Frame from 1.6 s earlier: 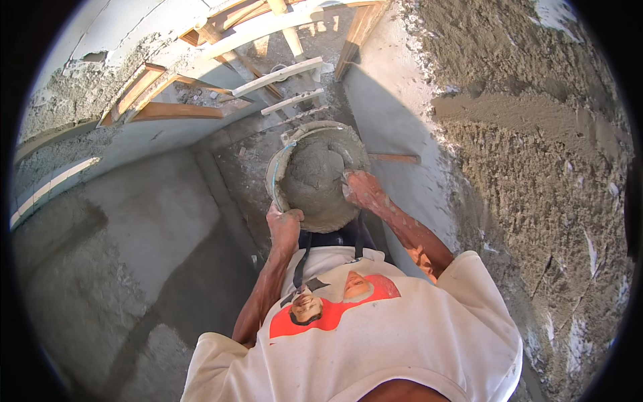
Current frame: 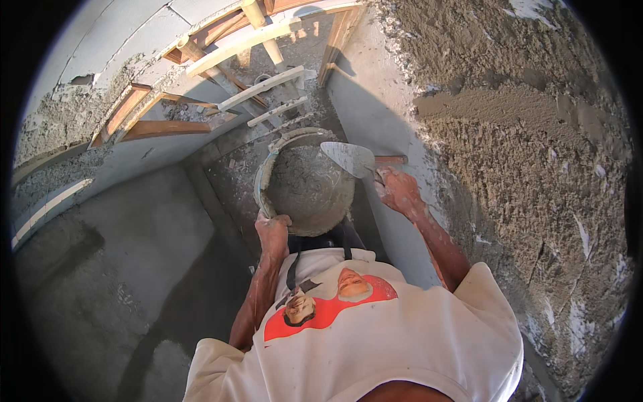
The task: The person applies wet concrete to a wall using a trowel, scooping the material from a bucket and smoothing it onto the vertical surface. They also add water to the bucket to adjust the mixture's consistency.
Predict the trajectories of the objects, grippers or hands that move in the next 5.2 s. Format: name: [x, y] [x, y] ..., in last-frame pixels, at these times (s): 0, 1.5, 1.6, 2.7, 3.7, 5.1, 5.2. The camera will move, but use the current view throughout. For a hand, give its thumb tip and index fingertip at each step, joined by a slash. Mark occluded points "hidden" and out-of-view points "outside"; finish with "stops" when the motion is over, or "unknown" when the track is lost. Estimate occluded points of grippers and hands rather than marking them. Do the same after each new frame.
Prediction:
mortar bucket with blue handle: [305, 183] [316, 187] [322, 188] [313, 191] [309, 182] [295, 192] [296, 187]
steel trowel with wooden handle: [362, 166] [435, 53] [517, 33] [327, 194] [418, 146] outside outside
left hand: [288, 221]/[279, 202] [292, 221]/[284, 205] [294, 221]/[287, 205] [294, 223]/[285, 208] [288, 218]/[280, 202] [276, 228]/[267, 211] [278, 226]/[270, 208]
right hand: [379, 182]/[385, 172] [475, 83]/[467, 87] [517, 57]/[513, 66] [345, 213]/[352, 205] [425, 167]/[424, 173] outside [465, 15]/[463, 32]

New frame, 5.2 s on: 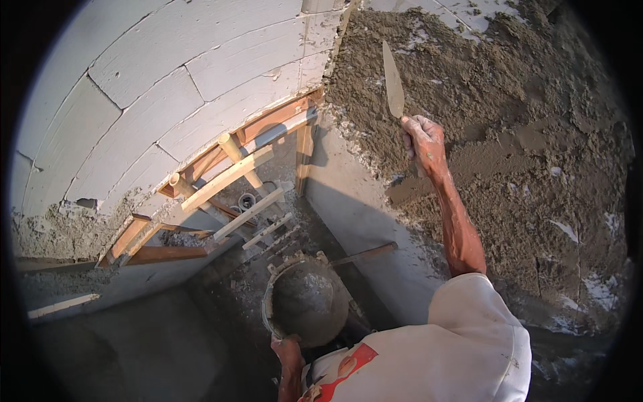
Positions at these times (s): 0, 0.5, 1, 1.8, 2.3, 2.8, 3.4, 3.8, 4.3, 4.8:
mortar bucket with blue handle: [305, 303] [323, 300] [317, 298] [317, 298] [330, 283] [360, 295] [383, 338] [389, 365] [387, 369] [388, 375]
steel trowel with wooden handle: [397, 98] [340, 297] [334, 296] [482, 164] [414, 313] [360, 379] outside [374, 400] [385, 383] [385, 383]
left hand: [297, 337]/[286, 323] [314, 331]/[305, 317] [307, 330]/[297, 320] [302, 328]/[297, 320] [307, 298]/[307, 299] [337, 301]/[336, 294] [371, 339]/[373, 337] [386, 361]/[386, 355] [386, 363]/[387, 354] [388, 369]/[391, 361]
right hand: [406, 119]/[408, 135] [352, 300]/[353, 294] [353, 306]/[358, 299] [489, 189]/[483, 196] [404, 336]/[401, 339] [355, 388]/[347, 387] outside [366, 401]/[361, 401] [382, 394]/[379, 394] outside

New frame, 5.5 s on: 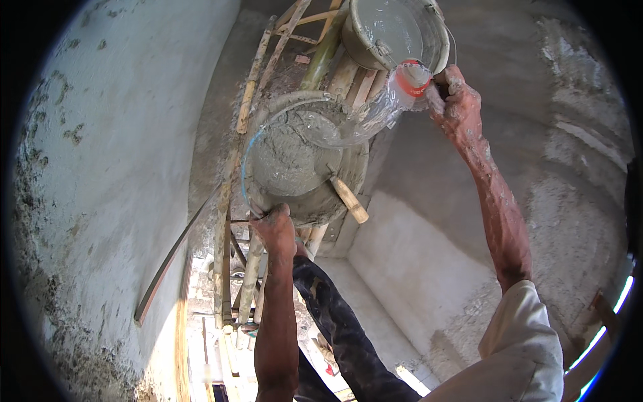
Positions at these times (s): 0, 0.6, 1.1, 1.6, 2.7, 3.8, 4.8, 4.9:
mortar bucket with blue handle: [304, 159] [311, 155] [298, 161] [310, 164] [304, 165] [300, 169] [296, 167] [293, 169]
steel trowel with wooden handle: [334, 181] [336, 171] [338, 132] [319, 189] [321, 195] [328, 183] [348, 147] [336, 140]
clear plastic cup with red label: [409, 82] [391, 18] stops
left hand: [285, 203]/[262, 200] [291, 205]/[271, 204] [297, 204]/[269, 197] [288, 207]/[273, 192] [283, 208]/[277, 198] [281, 205]/[265, 197] [272, 204]/[253, 196] [274, 203]/[258, 194]
right hand: [431, 85]/[440, 82] [341, 184]/[347, 173] [356, 148]/[357, 135] [327, 198]/[326, 192] [323, 204]/[331, 206] [350, 194]/[345, 201] [363, 174]/[358, 155] [353, 159]/[349, 145]

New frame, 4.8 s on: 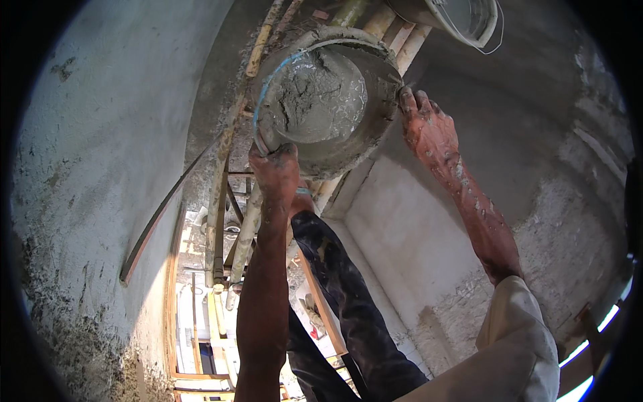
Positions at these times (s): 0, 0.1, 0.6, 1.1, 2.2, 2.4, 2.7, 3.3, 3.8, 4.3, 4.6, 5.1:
mortar bucket with blue handle: [328, 103] [324, 103] [332, 101] [337, 102] [325, 105] [328, 105] [315, 107] [334, 100] [332, 99] [320, 107] [337, 99] [326, 101]
steel trowel with wooden handle: [393, 88] [375, 81] [335, 138] [359, 114] [359, 78] [364, 84] [343, 132] [332, 102] [357, 83] [340, 127] [351, 97] [367, 64]
left hand: [293, 141]/[269, 132] [296, 140]/[276, 129] [297, 143]/[288, 132] [299, 143]/[290, 137] [288, 148]/[276, 132] [293, 143]/[282, 126] [291, 141]/[276, 131] [290, 144]/[284, 142] [296, 138]/[289, 134] [277, 152]/[266, 144] [292, 139]/[284, 131] [290, 141]/[267, 134]
right hand: [402, 123]/[398, 102] [389, 107]/[385, 91] [342, 142]/[341, 142] [369, 118]/[354, 124] [371, 94]/[365, 86] [382, 92]/[377, 95] [362, 118]/[357, 123] [335, 101]/[319, 107] [377, 119]/[377, 100] [373, 142]/[371, 137] [365, 129]/[363, 125] [390, 93]/[378, 82]

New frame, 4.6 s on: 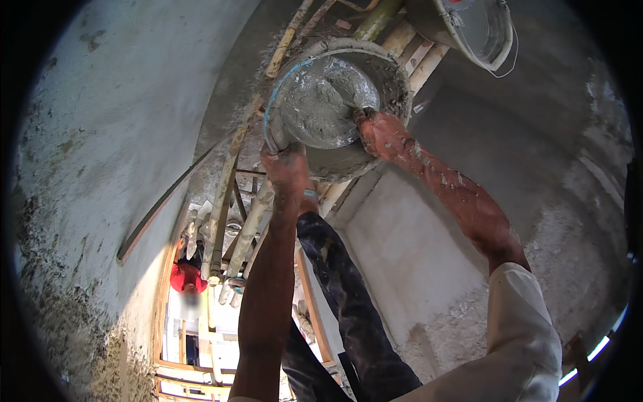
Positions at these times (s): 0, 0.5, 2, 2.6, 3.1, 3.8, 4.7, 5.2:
mortar bucket with blue handle: [339, 109] [329, 110] [326, 103] [246, 233] [232, 377] outside outside outside
steel trowel with wooden handle: [353, 108] [370, 77] [407, 214] [435, 267] [433, 314] [366, 356] outside outside
left hand: [294, 144]/[286, 135] [291, 146]/[270, 137] [296, 139]/[287, 136] [274, 275]/[267, 272] [258, 399]/[261, 398] outside outside outside
right hand: [364, 140]/[362, 135] [389, 106]/[379, 95] [412, 234]/[411, 229] [452, 284]/[447, 278] [445, 335]/[447, 327] [445, 368]/[456, 331] outside outside

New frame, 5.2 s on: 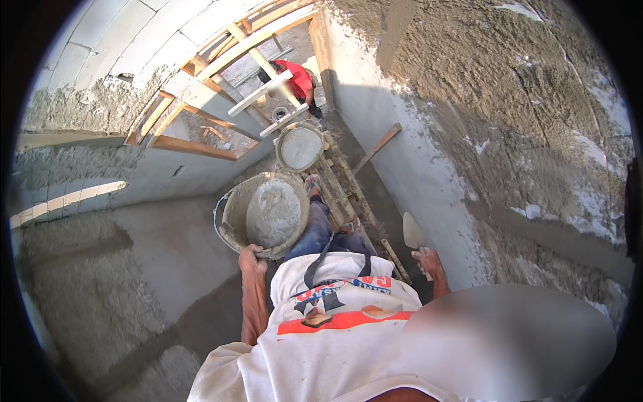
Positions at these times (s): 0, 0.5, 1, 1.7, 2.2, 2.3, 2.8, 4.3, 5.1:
mortar bucket with blue handle: [264, 215] [261, 198] [266, 191] [261, 186] [259, 189] [260, 187] [276, 173] [284, 177] [259, 188]
steel trowel with wooden handle: [415, 241] [380, 197] [331, 125] [290, 137] [331, 167] [344, 183] [393, 256] [328, 127] [414, 251]
grey bucket full of wet mortar: [300, 147] [300, 147] [300, 147] [300, 140] [329, 162] [340, 175] [377, 237] hidden hidden
left hand: [259, 246]/[254, 243] [253, 232]/[248, 227] [251, 213]/[249, 209] [246, 207]/[243, 204] [242, 213]/[240, 207] [242, 212]/[241, 206] [252, 192]/[254, 186] [268, 203]/[266, 198] [257, 209]/[255, 207]
right hand: [415, 255]/[420, 258] [375, 211]/[380, 217] [328, 132]/[337, 136] [291, 144]/[301, 147] [322, 176]/[326, 179] [335, 190]/[339, 193] [386, 251]/[385, 255] [323, 138]/[327, 141] [413, 272]/[414, 267]

